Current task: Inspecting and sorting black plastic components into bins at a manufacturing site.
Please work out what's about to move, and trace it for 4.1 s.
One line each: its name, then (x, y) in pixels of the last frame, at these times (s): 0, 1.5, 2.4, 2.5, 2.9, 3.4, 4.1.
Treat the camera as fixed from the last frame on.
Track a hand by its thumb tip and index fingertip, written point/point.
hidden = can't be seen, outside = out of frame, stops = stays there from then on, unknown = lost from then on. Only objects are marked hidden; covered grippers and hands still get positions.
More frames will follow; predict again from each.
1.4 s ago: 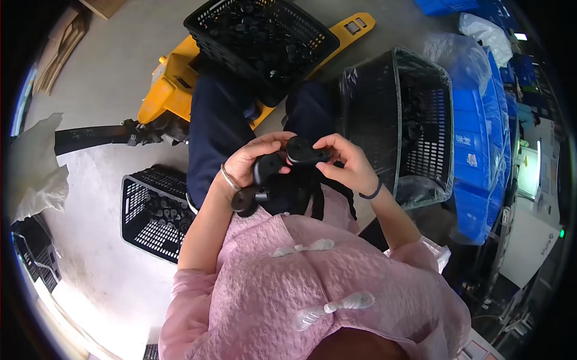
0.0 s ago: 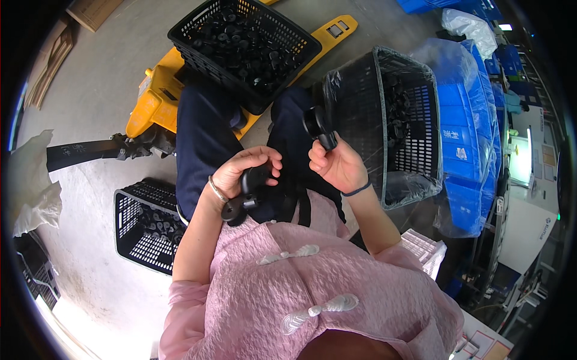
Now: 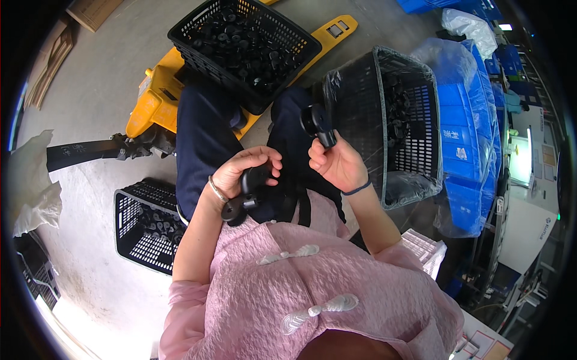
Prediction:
black plastic caster part: (255, 177) (282, 152) (342, 145) (324, 141) (325, 144) (401, 115) hidden
black plastic caster part: (237, 211) (271, 180) (268, 182) (268, 183) (268, 183) (264, 175) (279, 152)
left hand: (265, 156)/(279, 156) (283, 179)/(277, 141) (271, 168)/(284, 164) (271, 167)/(284, 165) (272, 167)/(284, 165) (256, 143)/(281, 155) (256, 141)/(277, 141)
right hand: (336, 131)/(317, 135) (294, 158)/(287, 137) (348, 134)/(324, 125) (343, 134)/(318, 117) (345, 146)/(328, 121) (392, 126)/(403, 110) (296, 165)/(292, 148)

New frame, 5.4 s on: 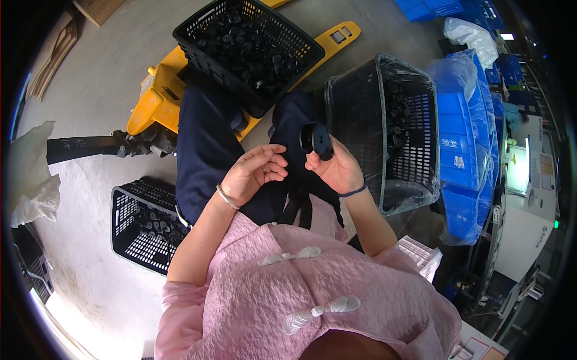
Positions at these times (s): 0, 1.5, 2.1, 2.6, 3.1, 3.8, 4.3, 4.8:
black plastic caster part: hidden hidden hidden hidden hidden hidden (321, 180) (269, 174)
right hand: (336, 138)/(317, 142) (237, 95)/(247, 83) (236, 100)/(244, 89) (260, 78)/(259, 79) (267, 118)/(259, 106) (268, 210)/(253, 202) (317, 187)/(309, 170) (286, 189)/(274, 166)

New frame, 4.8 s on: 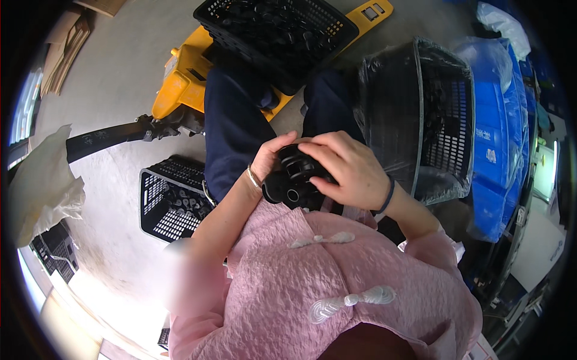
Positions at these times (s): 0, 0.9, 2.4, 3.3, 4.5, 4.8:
black plastic caster part: (302, 164) (344, 127) (319, 141) (348, 130) hidden hidden
black plastic caster part: hidden hidden hidden hidden (311, 172) (323, 155)
black plastic caster part: (277, 188) (274, 189) (289, 200) (283, 197) (281, 195) (282, 192)
left hand: (290, 130)/(319, 142) (292, 138)/(328, 151) (333, 149)/(338, 176) (317, 165)/(326, 183) (292, 120)/(329, 139) (295, 122)/(334, 144)
right hand: (319, 179)/(307, 156) (368, 140)/(349, 133) (345, 147)/(332, 156) (358, 141)/(359, 130) (323, 180)/(319, 161) (331, 164)/(327, 143)

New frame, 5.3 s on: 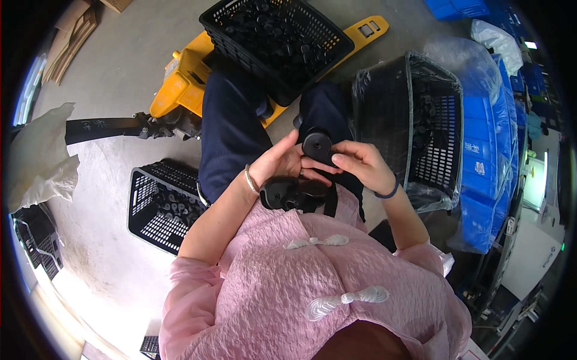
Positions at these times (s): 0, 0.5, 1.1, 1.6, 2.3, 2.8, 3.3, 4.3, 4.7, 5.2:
black plastic caster part: (319, 148) (329, 163) hidden hidden hidden hidden hidden hidden hidden hidden
black plastic caster part: (311, 193) (311, 193) (308, 192) (342, 143) (323, 164) (334, 164) hidden hidden hidden hidden
black plastic caster part: (277, 193) (279, 192) (274, 188) (272, 190) (283, 195) (284, 195) (285, 189) (302, 146) (314, 141) (333, 132)
left hand: (294, 127)/(332, 153) (307, 138)/(325, 163) (301, 132)/(327, 158) (297, 135)/(321, 156) (312, 162)/(324, 154) (315, 161)/(329, 156) (299, 132)/(323, 145) (294, 132)/(307, 122) (285, 130)/(293, 112) (309, 154)/(315, 131)
right hand: (335, 159)/(327, 154) (334, 172)/(331, 154) (403, 160)/(418, 132) (353, 156)/(335, 149) (334, 162)/(328, 130) (332, 175)/(330, 143) (305, 186)/(295, 164) (315, 163)/(319, 135) (325, 164)/(331, 142) (352, 129)/(334, 159)

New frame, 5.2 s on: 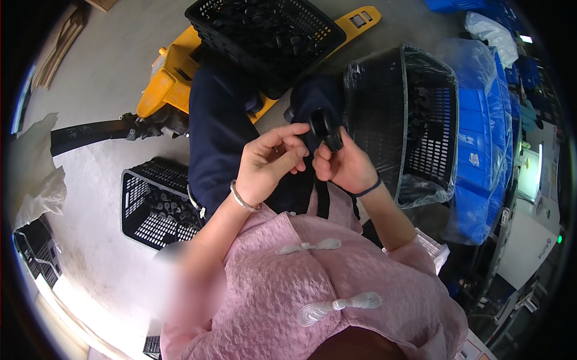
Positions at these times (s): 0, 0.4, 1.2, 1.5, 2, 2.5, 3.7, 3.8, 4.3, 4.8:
black plastic caster part: (325, 128) (379, 118) hidden hidden hidden hidden hidden hidden hidden hidden
black plastic caster part: hidden hidden hidden hidden hidden hidden (285, 147) (288, 151) (286, 146) (322, 123)
left hand: (300, 152)/(306, 128) (296, 138)/(305, 142) (308, 99)/(303, 97) (317, 111)/(313, 114) (311, 112)/(310, 117) (308, 110)/(307, 109) (264, 144)/(280, 148) (261, 146)/(279, 150) (268, 140)/(288, 149) (261, 133)/(290, 157)
right hand: (345, 124)/(326, 156) (388, 113)/(379, 128) (279, 54)/(287, 38) (260, 67)/(263, 49) (264, 61)/(269, 48) (274, 56)/(275, 57) (295, 167)/(293, 123) (299, 168)/(298, 129) (307, 162)/(295, 145) (344, 124)/(328, 121)

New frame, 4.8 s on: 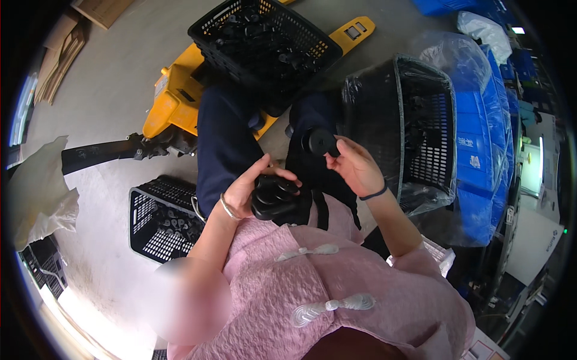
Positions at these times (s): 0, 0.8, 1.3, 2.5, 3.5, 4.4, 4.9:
black plastic caster part: (282, 187) (281, 184) (289, 179) (314, 167) (388, 135) hidden hidden
black plastic caster part: (269, 193) (269, 188) (279, 187) (283, 191) (282, 192) (307, 159) (316, 147)
black plastic caster part: (268, 210) (269, 206) (280, 203) (283, 205) (283, 205) (283, 181) (283, 180)
left hand: (264, 154)/(292, 176) (263, 151)/(294, 172) (271, 143)/(307, 169) (287, 168)/(299, 171) (278, 156)/(300, 158) (278, 155)/(293, 165) (281, 157)/(297, 168)
right hand: (342, 142)/(327, 140) (347, 143)/(333, 147) (368, 143)/(372, 129) (327, 160)/(318, 180) (394, 147)/(401, 138) (323, 164)/(310, 163) (330, 150)/(302, 156)

